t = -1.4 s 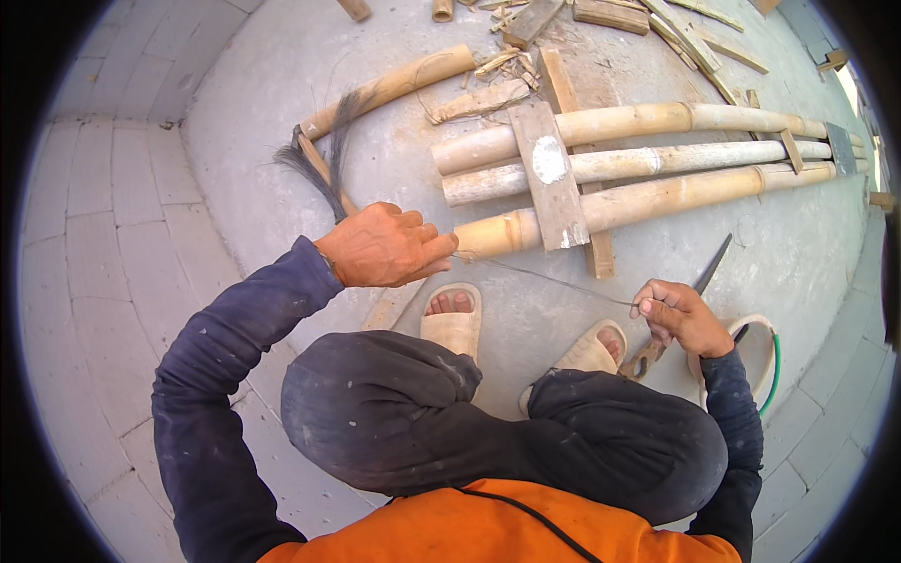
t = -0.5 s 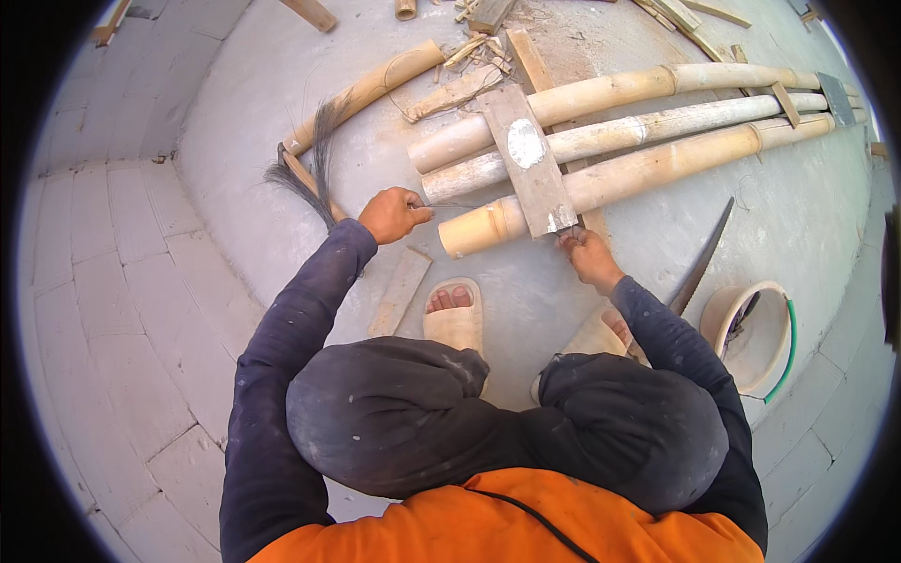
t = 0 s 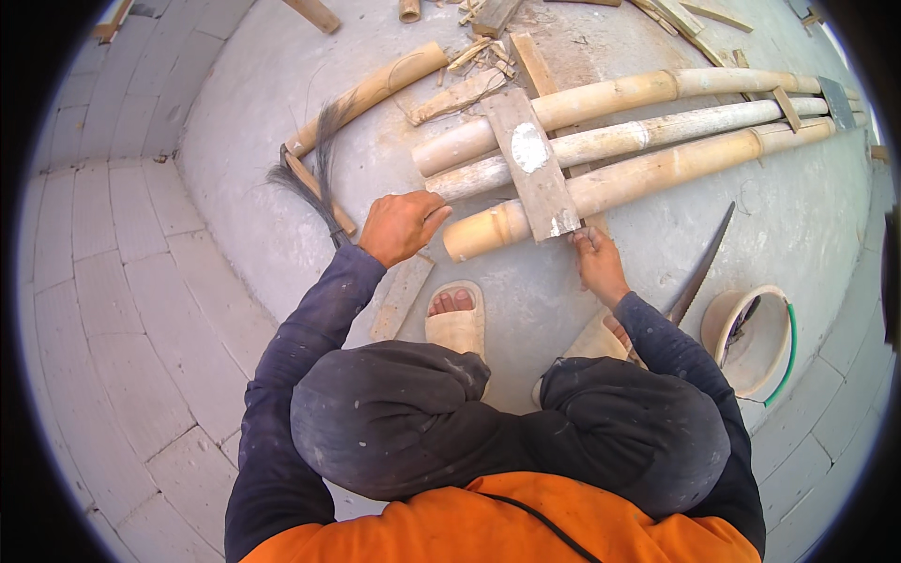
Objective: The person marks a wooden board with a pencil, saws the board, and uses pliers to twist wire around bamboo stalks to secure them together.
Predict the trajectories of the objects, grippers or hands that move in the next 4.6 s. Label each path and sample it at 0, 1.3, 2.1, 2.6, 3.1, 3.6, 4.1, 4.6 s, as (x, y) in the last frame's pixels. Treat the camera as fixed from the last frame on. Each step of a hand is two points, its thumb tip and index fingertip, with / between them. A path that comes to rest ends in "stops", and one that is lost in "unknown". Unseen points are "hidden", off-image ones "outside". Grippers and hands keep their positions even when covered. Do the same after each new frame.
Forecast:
thin tie wire: (563, 234) (569, 231) (566, 210) (579, 208) (567, 216) (550, 207) stops
left hand: (444, 213)/(436, 209) (556, 208)/(563, 201) (560, 223)/(563, 201) (571, 223)/(574, 205) (560, 214)/(570, 201) (545, 235)/(565, 187) (537, 253)/(548, 187) (532, 246)/(541, 186)
right hand: (576, 235)/(569, 242) (577, 239)/(584, 236) (571, 222)/(581, 210) (591, 171)/(591, 196) (570, 230)/(579, 222) (559, 219)/(577, 225) (561, 210)/(589, 228) (571, 210)/(578, 238)

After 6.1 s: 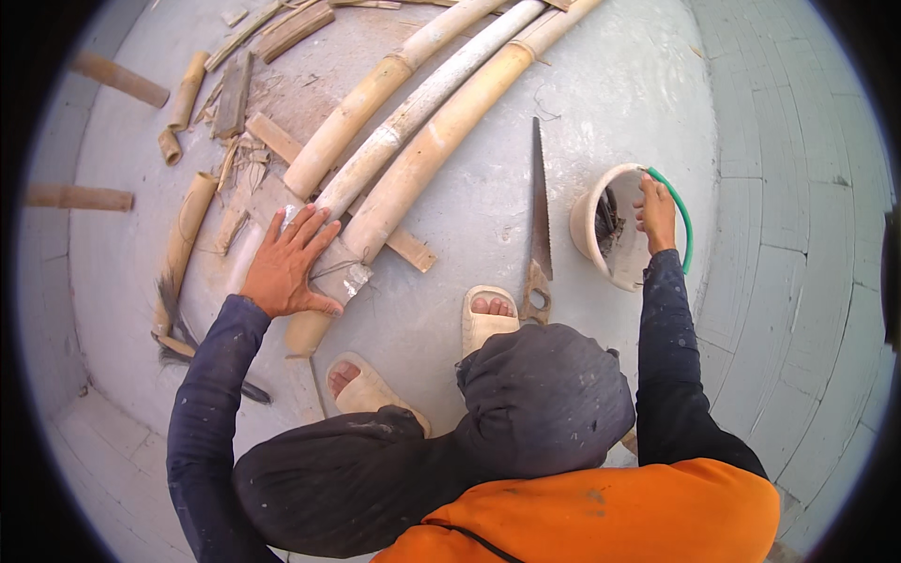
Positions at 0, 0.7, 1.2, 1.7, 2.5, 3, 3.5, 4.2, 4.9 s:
thin tie wire: (342, 266) (342, 266) (342, 266) (342, 266) (342, 266) (342, 266) (345, 270) (339, 273) (363, 266)
black pliers with orange bands: (608, 214) hidden hidden (652, 227) (412, 158) (448, 224) (427, 221) (416, 231) (444, 244)
left hand: (340, 318)/(335, 221) (451, 533)/(445, 511) (419, 498)/(397, 483) (420, 494)/(416, 448) (357, 202)/(378, 85) (341, 277)/(340, 210) (346, 281)/(335, 214) (360, 292)/(336, 210) (360, 298)/(338, 214)
right hand: (634, 175)/(630, 192) (626, 190)/(618, 206) (625, 196)/(621, 199) (652, 223)/(648, 218) (384, 177)/(382, 127) (481, 243)/(446, 212) (458, 206)/(430, 198) (434, 218)/(425, 206) (435, 255)/(478, 255)

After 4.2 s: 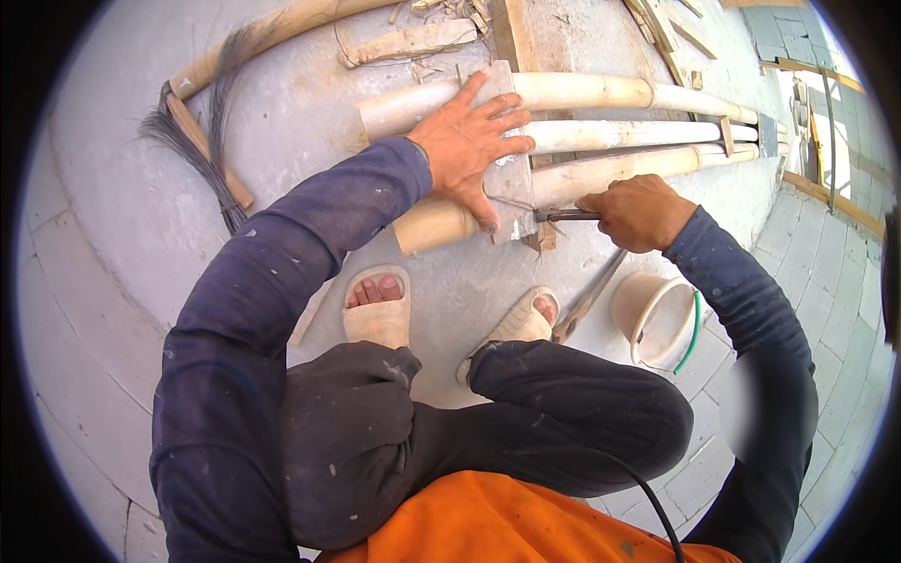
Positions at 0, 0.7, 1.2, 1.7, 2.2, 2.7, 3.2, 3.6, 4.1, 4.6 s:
black pliers with orange bands: (573, 215) (567, 236) (588, 241) (588, 237) (568, 254) (589, 244) (590, 222) (577, 240) (582, 248) (594, 232)
right hand: (605, 223)/(592, 202) (565, 243)/(584, 265) (602, 278)/(600, 241) (603, 241)/(615, 265) (585, 264)/(577, 271) (611, 284)/(611, 262) (625, 249)/(626, 211) (600, 272)/(602, 243) (608, 261)/(611, 277) (621, 223)/(622, 260)

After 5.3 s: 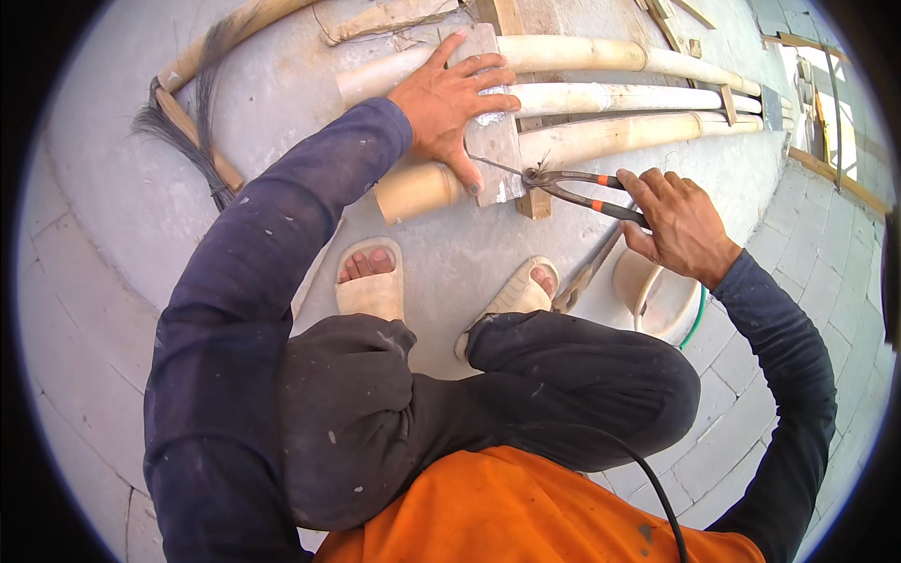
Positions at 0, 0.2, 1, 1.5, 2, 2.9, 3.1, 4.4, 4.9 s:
black pliers with orange bands: (588, 191) (589, 204) (590, 182) (586, 210) (585, 217) (507, 264) (506, 265) (516, 268) (516, 268)
thin tie wire: hidden hidden hidden hidden hidden hidden hidden (309, 3) (321, 18)
right hand: (632, 221)/(626, 172) (628, 196)/(623, 230) (633, 201)/(636, 166) (616, 255)/(620, 230) (619, 221)/(599, 225) (531, 291)/(525, 272) (524, 257)/(524, 233) (538, 195)/(539, 191) (531, 207)/(528, 194)

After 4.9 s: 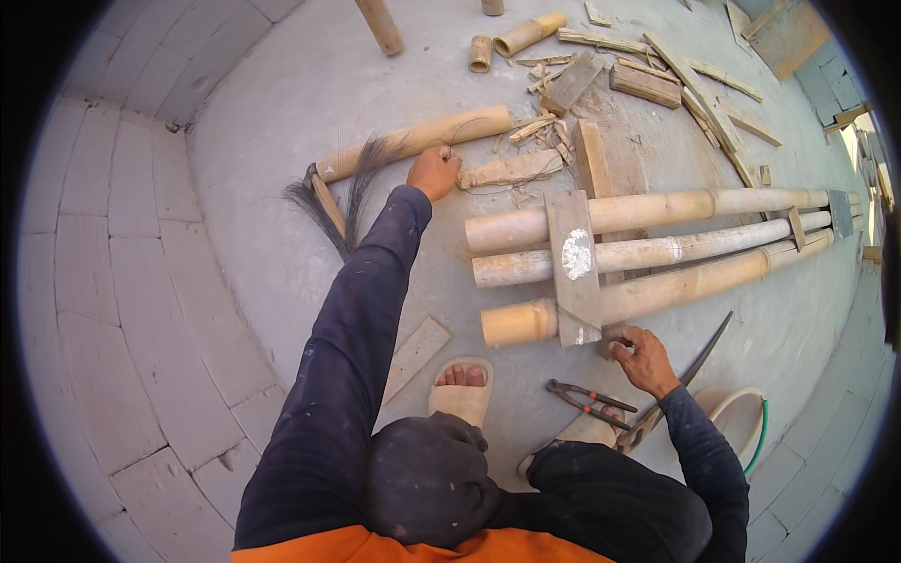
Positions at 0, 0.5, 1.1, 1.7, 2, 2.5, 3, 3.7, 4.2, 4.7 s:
thin tie wire: (459, 160) (359, 156) (441, 92) (502, 149) (562, 242) (632, 260) (530, 370) (581, 222) (603, 328) (614, 327)
thin bent wire: (514, 180) (447, 190) (502, 183) (518, 257) (572, 233) (632, 238) (640, 245) (675, 199) (757, 275) (756, 273)
splintered flat wood scrap: (511, 169) (434, 185) (442, 199) stops
left hand: (457, 163)/(449, 160) (365, 136)/(376, 137) (326, 8)/(375, 6) (528, 143)/(530, 183) (561, 199)/(557, 233) (600, 241)/(618, 223) (632, 247)/(625, 271) (571, 205)/(579, 209) (573, 324)/(581, 312) (571, 324)/(575, 316)
right hand: (611, 349)/(610, 338) (654, 301)/(659, 284) (519, 178)/(511, 153) (565, 230)/(552, 217) (601, 250)/(589, 229) (654, 256)/(635, 233) (657, 253)/(647, 248) (714, 227)/(698, 223) (752, 291)/(762, 278) (619, 335)/(625, 332)

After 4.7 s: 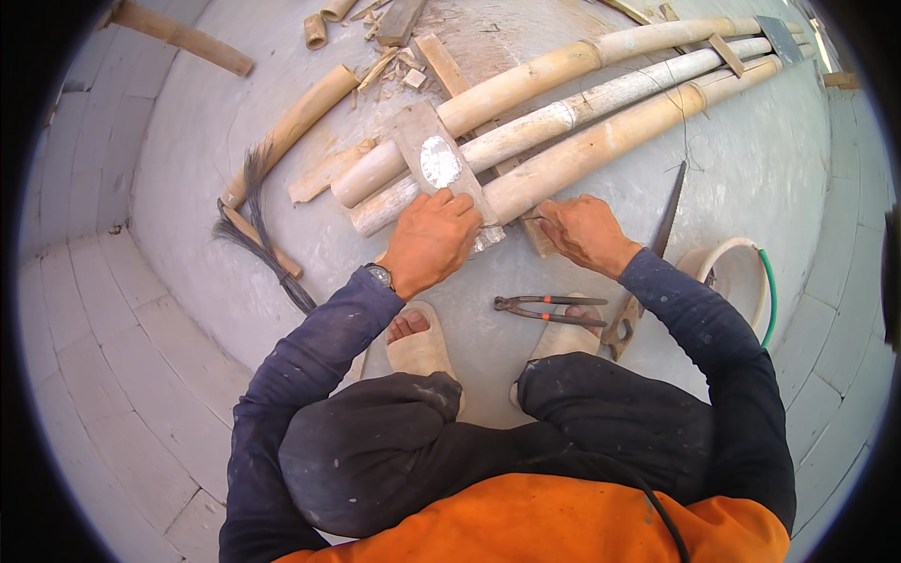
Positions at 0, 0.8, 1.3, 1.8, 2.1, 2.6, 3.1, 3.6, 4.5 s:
thin tie wire: (518, 220) (499, 225) (503, 223) (496, 215) (496, 218) (497, 216) (495, 217) (489, 217) (500, 215)
left hand: (471, 235)/(471, 225) (484, 220)/(481, 209) (486, 222)/(483, 212) (489, 222)/(485, 212) (488, 226)/(486, 213) (489, 227)/(491, 216) (480, 258)/(487, 210) (495, 236)/(487, 174) (488, 213)/(489, 157)
right hand: (542, 227)/(549, 221) (519, 233)/(528, 227) (527, 230)/(523, 220) (517, 220)/(510, 205) (516, 222)/(519, 210) (505, 214)/(521, 225) (505, 211)/(520, 225) (506, 203)/(518, 221) (522, 219)/(514, 210)

